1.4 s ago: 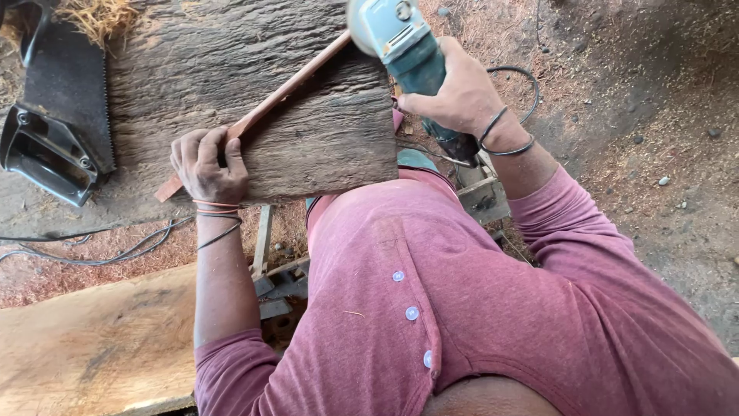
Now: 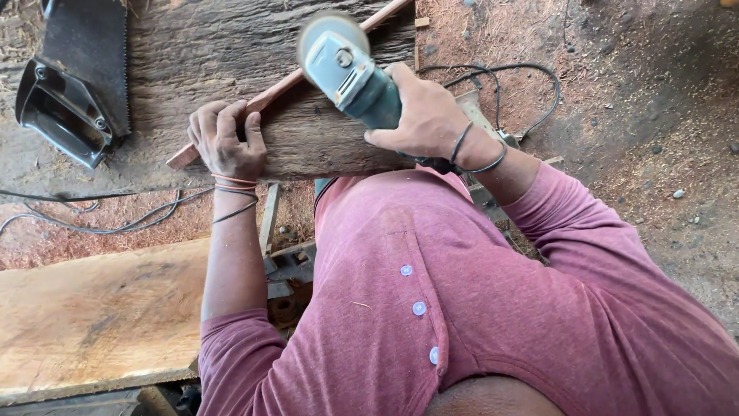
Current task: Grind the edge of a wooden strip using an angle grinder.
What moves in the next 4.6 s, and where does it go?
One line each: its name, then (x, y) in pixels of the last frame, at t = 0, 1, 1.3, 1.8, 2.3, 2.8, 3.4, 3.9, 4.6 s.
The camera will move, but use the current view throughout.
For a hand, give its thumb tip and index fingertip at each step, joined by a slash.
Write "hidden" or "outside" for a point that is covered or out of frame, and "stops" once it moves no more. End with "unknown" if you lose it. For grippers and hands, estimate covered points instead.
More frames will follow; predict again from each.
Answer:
teal angle grinder: (372, 97) (455, 57) (504, 36) (518, 28) (360, 102) (348, 106) (435, 69) (514, 41) (436, 69)
thin reddish wooden strip: (296, 79) (315, 70) (318, 69) (310, 70) (284, 83) (281, 83) (315, 66) (323, 69) (295, 82)
right hand: (370, 136)/(390, 83) (439, 96)/(466, 43) (483, 72)/(509, 27) (493, 56)/(524, 13) (359, 140)/(379, 88) (348, 140)/(368, 90) (423, 108)/(450, 62) (492, 71)/(517, 24) (422, 104)/(444, 52)

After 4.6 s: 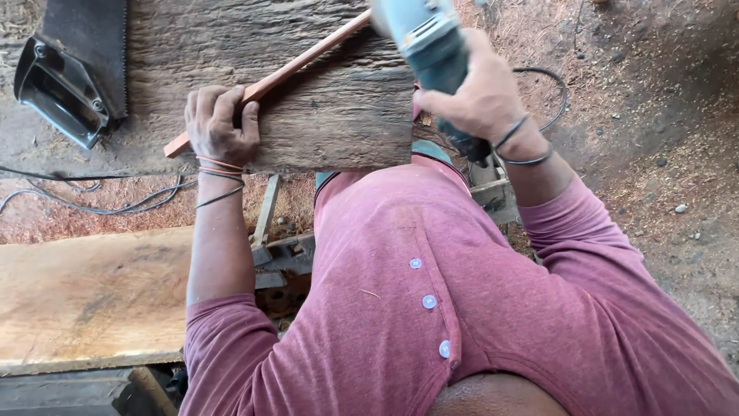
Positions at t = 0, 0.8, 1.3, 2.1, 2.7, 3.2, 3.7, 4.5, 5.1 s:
teal angle grinder: (439, 60) (362, 87) (437, 63) (534, 29) (348, 97) (349, 96) (422, 72) (526, 41) (410, 79)
thin reddish wooden strip: (294, 65) (285, 69) (302, 63) (309, 59) (280, 72) (282, 71) (303, 60) (311, 59) (299, 61)
right hand: (421, 96)/(449, 43) (356, 127)/(383, 75) (420, 99)/(452, 48) (505, 48)/(537, 7) (347, 134)/(367, 79) (346, 131)/(367, 77) (409, 109)/(437, 58) (498, 63)/(526, 20) (396, 115)/(425, 65)

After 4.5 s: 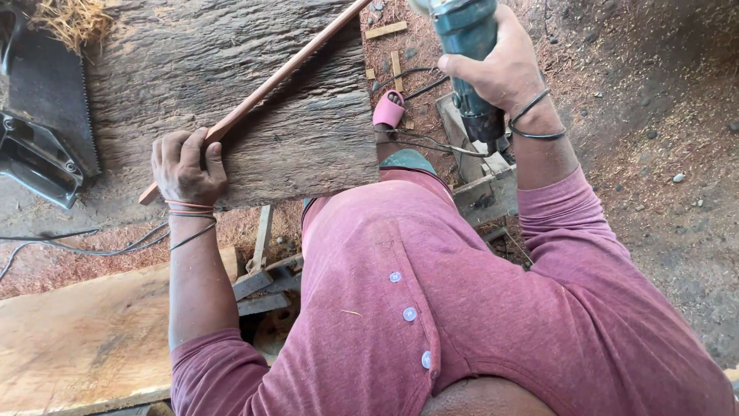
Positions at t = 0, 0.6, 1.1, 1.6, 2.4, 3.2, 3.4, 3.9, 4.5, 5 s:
teal angle grinder: (468, 37) (360, 95) (297, 132) (322, 112) (437, 50) (346, 104) (343, 101) (425, 50) (371, 77) (350, 88)
thin reddish wooden strip: (266, 88) (254, 93) (230, 112) (243, 100) (258, 90) (255, 91) (254, 91) (258, 90) (255, 92) (252, 94)
right hand: (444, 63)/(464, 16) (353, 131)/(373, 78) (304, 166)/(313, 112) (323, 149)/(340, 96) (422, 83)/(441, 35) (344, 140)/(359, 86) (342, 139)/(358, 83) (409, 85)/(431, 33) (360, 117)/(384, 62) (345, 128)/(368, 75)

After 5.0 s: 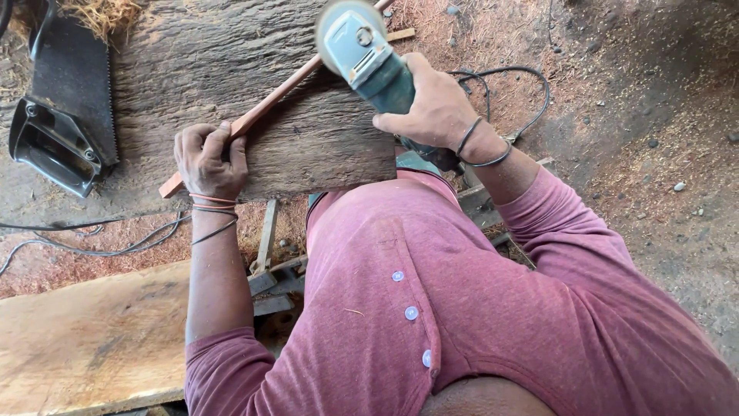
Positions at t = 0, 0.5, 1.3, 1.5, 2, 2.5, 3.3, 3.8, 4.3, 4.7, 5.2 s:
teal angle grinder: (386, 83) (459, 43) (394, 74) (345, 108) (328, 113) (388, 74) (504, 16) (389, 70) (338, 105) (396, 68) (484, 31)
thin reddish wooden strip: (284, 89) (288, 84) (276, 88) (261, 99) (263, 98) (287, 84) (297, 80) (286, 85) (273, 94) (292, 82) (301, 81)
right hand: (379, 122)/(403, 72) (441, 77)/(462, 32) (384, 111)/(406, 59) (343, 142)/(359, 90) (330, 147)/(346, 93) (379, 113)/(403, 62) (484, 39)/outside (381, 105)/(401, 52) (340, 141)/(357, 87) (388, 109)/(413, 61) (464, 63)/(485, 18)

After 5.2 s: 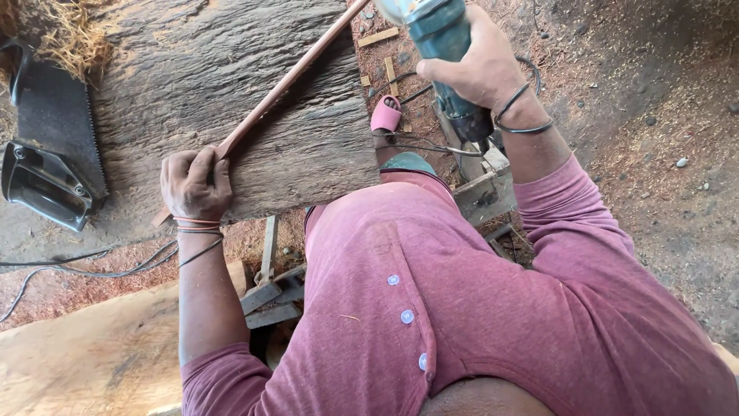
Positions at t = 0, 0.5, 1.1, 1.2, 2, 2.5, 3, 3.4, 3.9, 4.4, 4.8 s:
teal angle grinder: (440, 35) (467, 20) (311, 127) (301, 132) (346, 96) (416, 49) (466, 14) (454, 23) (301, 128) (316, 114) (382, 69)
thin reddish wooden strip: (268, 102) (270, 98) (247, 117) (238, 125) (257, 106) (265, 103) (269, 97) (264, 102) (241, 124) (251, 113) (263, 106)
right hand: (424, 69)/(440, 22) (444, 44)/outside (321, 160)/(330, 110) (312, 166)/(320, 115) (346, 133)/(361, 77) (406, 85)/(424, 35) (446, 41)/(457, 5) (432, 47)/(453, 1) (308, 164)/(319, 111) (320, 151)/(333, 98) (372, 107)/(395, 59)

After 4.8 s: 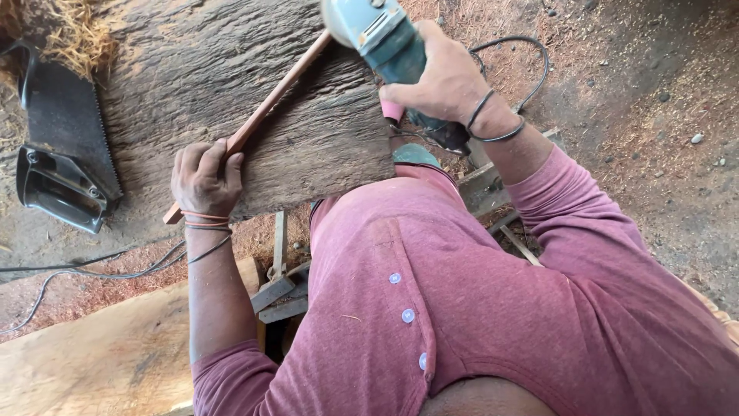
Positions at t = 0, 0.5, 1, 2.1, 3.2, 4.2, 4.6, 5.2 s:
teal angle grinder: (395, 53) (474, 15) (428, 41) (379, 77) (386, 72) (410, 52) (464, 29) (309, 119)
thin reddish wooden strip: (273, 98) (283, 94) (274, 103) (271, 96) (267, 97) (271, 91) (271, 92) (246, 116)
right hand: (386, 94)/(409, 42) (453, 45)/(467, 8) (416, 78)/(429, 22) (374, 118)/(399, 70) (379, 110)/(400, 57) (396, 92)/(416, 41) (437, 47)/(459, 24) (316, 161)/(328, 103)

